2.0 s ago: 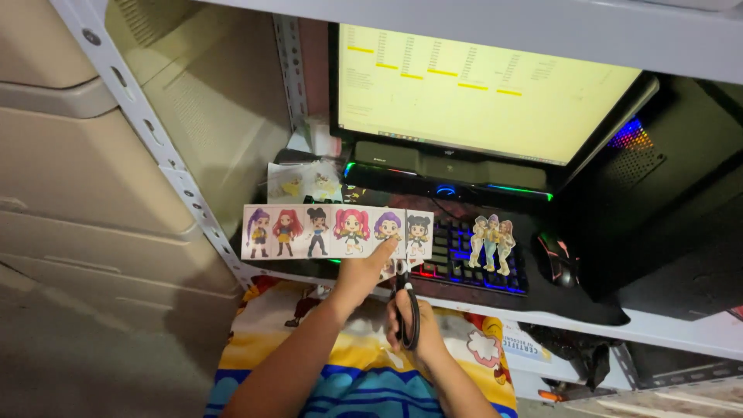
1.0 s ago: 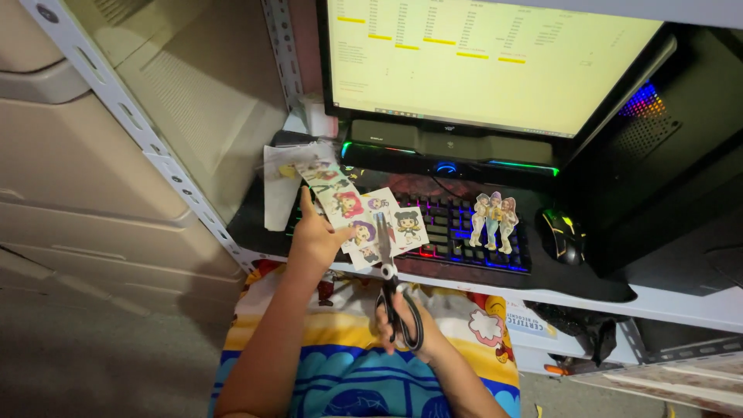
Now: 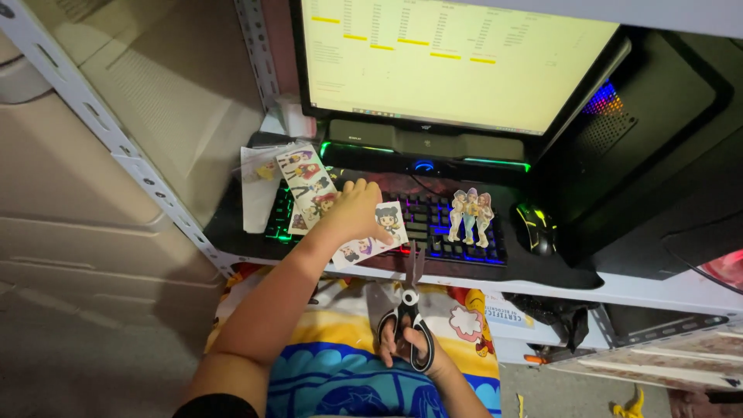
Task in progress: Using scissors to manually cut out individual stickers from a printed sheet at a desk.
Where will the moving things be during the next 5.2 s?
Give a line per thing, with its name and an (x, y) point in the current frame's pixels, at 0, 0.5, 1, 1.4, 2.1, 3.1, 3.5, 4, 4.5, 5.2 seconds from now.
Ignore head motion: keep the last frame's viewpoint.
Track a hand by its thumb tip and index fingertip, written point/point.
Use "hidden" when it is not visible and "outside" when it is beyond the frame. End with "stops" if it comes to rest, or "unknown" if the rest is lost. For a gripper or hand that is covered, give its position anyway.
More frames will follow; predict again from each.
black and white scissors: (410, 302) (406, 300) (390, 299) (388, 298) (390, 296) (391, 297) (391, 296) (396, 294) (399, 295) (400, 300)
black-haired girl sticker piece: (389, 223) (389, 215) (363, 223) (360, 223) (361, 225) (361, 225) (360, 225) (371, 229) (376, 234) (377, 231)
left hand: (392, 243)/(375, 205) (375, 220)/(389, 206) (379, 252)/(366, 217) (379, 249)/(360, 215) (379, 249)/(360, 220) (380, 248)/(361, 217) (381, 249)/(361, 217) (387, 256)/(371, 221) stops
right hand: (406, 332)/(391, 342) (398, 330)/(381, 324) (385, 332)/(365, 335) (379, 326)/(368, 341) (381, 327)/(372, 340) (380, 322)/(376, 338) (378, 323)/(382, 338) (384, 317)/(381, 339) (390, 320)/(378, 338) (389, 322)/(378, 340)

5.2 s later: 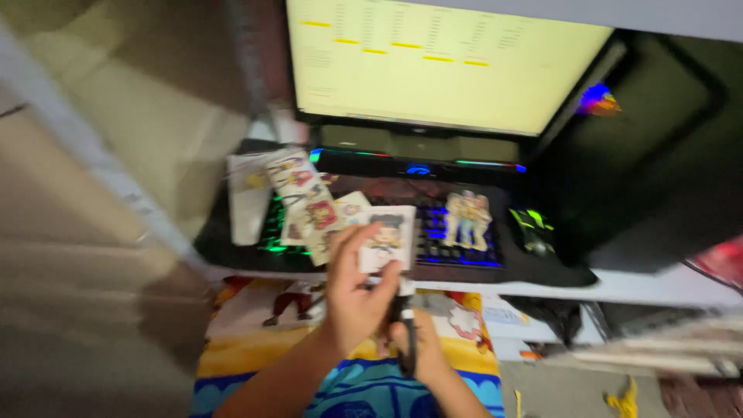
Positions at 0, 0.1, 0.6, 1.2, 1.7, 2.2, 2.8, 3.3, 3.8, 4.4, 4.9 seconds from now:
black and white scissors: (405, 307) (392, 307) (359, 316) (388, 317) (410, 306) (401, 295) (398, 295) (396, 298) (394, 301) stops
black-haired girl sticker piece: (387, 239) (379, 235) (351, 213) (369, 221) (377, 222) (376, 235) (373, 243) (379, 237) (384, 236) stops
left hand: (393, 263)/(378, 230) (384, 259)/(363, 233) (355, 235)/(337, 206) (356, 239)/(353, 217) (376, 246)/(370, 222) (371, 260)/(371, 238) (358, 252)/(355, 240) (362, 257)/(372, 236) (372, 265)/(377, 240) (370, 265)/(369, 241) (373, 269)/(371, 243)
right hand: (396, 330)/(384, 347) (386, 331)/(376, 340) (354, 354)/(351, 342) (376, 354)/(371, 336) (399, 354)/(378, 320) (395, 347)/(370, 320) (395, 339)/(375, 321) (391, 340)/(370, 318) (386, 345)/(370, 335) (389, 344)/(374, 346) (391, 346)/(372, 348)

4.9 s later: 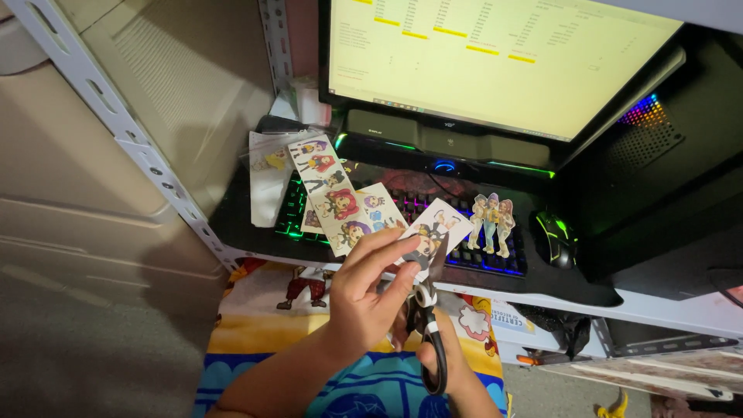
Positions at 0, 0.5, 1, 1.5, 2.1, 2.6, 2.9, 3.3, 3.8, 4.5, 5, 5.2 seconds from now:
black-haired girl sticker piece: (432, 238) (431, 241) (430, 242) (432, 244) (432, 246) (430, 246) (428, 246) (424, 245) (412, 251) stops
left hand: (411, 268)/(413, 241) (412, 269)/(414, 242) (410, 267)/(412, 238) (411, 272)/(413, 246) (406, 263)/(412, 250) (412, 270)/(418, 254) (416, 274)/(421, 258) (412, 273)/(419, 254) stops
right hand: (429, 351)/(399, 347) (427, 350)/(400, 345) (427, 353)/(399, 342) (431, 351)/(402, 347) (435, 348)/(402, 339) (443, 347)/(406, 335) (444, 344)/(408, 337) (444, 342)/(408, 338) (439, 342)/(402, 339) stops

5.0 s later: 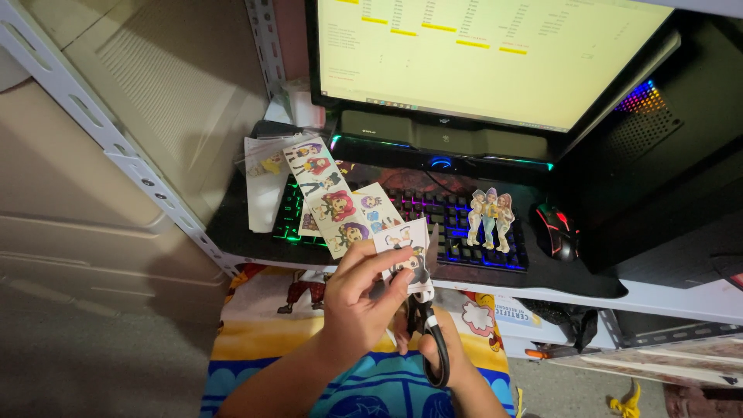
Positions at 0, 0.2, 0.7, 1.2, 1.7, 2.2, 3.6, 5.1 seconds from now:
black and white scissors: (423, 302) (424, 301) (423, 302) (422, 304) (426, 306) (436, 308) (430, 312) (427, 307)
black-haired girl sticker piece: (404, 254) (406, 256) (406, 258) (400, 262) (411, 275) (436, 276) (422, 276) (403, 268)
left hand: (408, 273)/(408, 251) (410, 274)/(411, 253) (409, 276)/(412, 255) (401, 269)/(401, 245) (404, 271)/(410, 257) (415, 283)/(425, 269) (412, 277)/(412, 262) (401, 269)/(403, 250)
right hand: (430, 342)/(402, 341) (430, 344)/(401, 344) (433, 342)/(403, 343) (429, 344)/(406, 344) (434, 346)/(402, 339) (442, 344)/(395, 305) (432, 342)/(405, 341) (427, 346)/(408, 344)

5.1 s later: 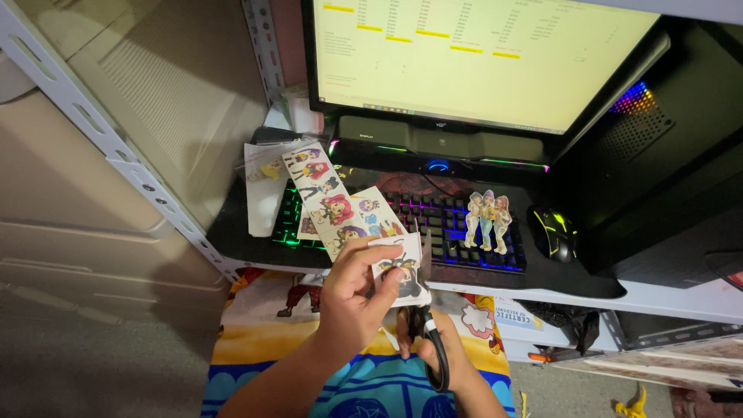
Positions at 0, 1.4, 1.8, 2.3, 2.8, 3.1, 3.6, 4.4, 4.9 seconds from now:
left hand: (397, 271)/(398, 252) (397, 270)/(375, 229) (396, 272)/(375, 229) (398, 268)/(378, 240) (397, 270)/(383, 246) (402, 273)/(389, 246) (400, 272)/(386, 247) (397, 271)/(385, 243) (407, 271)/(392, 239)

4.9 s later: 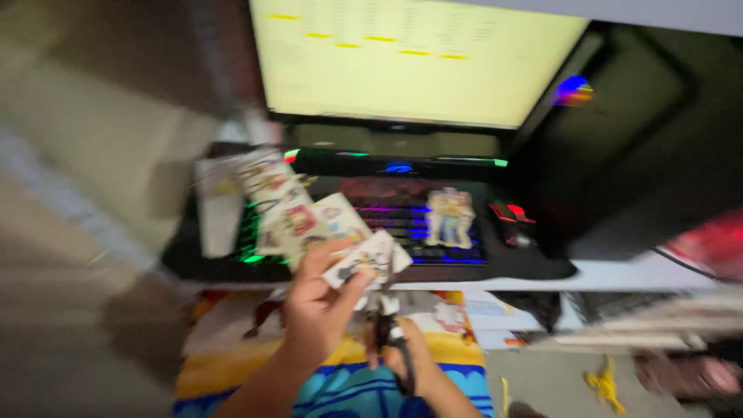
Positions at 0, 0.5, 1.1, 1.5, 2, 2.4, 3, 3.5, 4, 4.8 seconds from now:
black-haired girl sticker piece: (367, 264) (360, 269) (370, 262) (360, 266) (360, 269) (364, 269) (366, 269) (367, 271) (368, 274) (371, 279)
left hand: (367, 276)/(349, 246) (373, 282)/(357, 272) (371, 277)/(357, 242) (360, 282)/(347, 244) stops
right hand: (393, 357)/(374, 364) (395, 358)/(385, 346) (392, 354)/(370, 358) (380, 351)/(362, 361) (384, 356)/(364, 362) stops

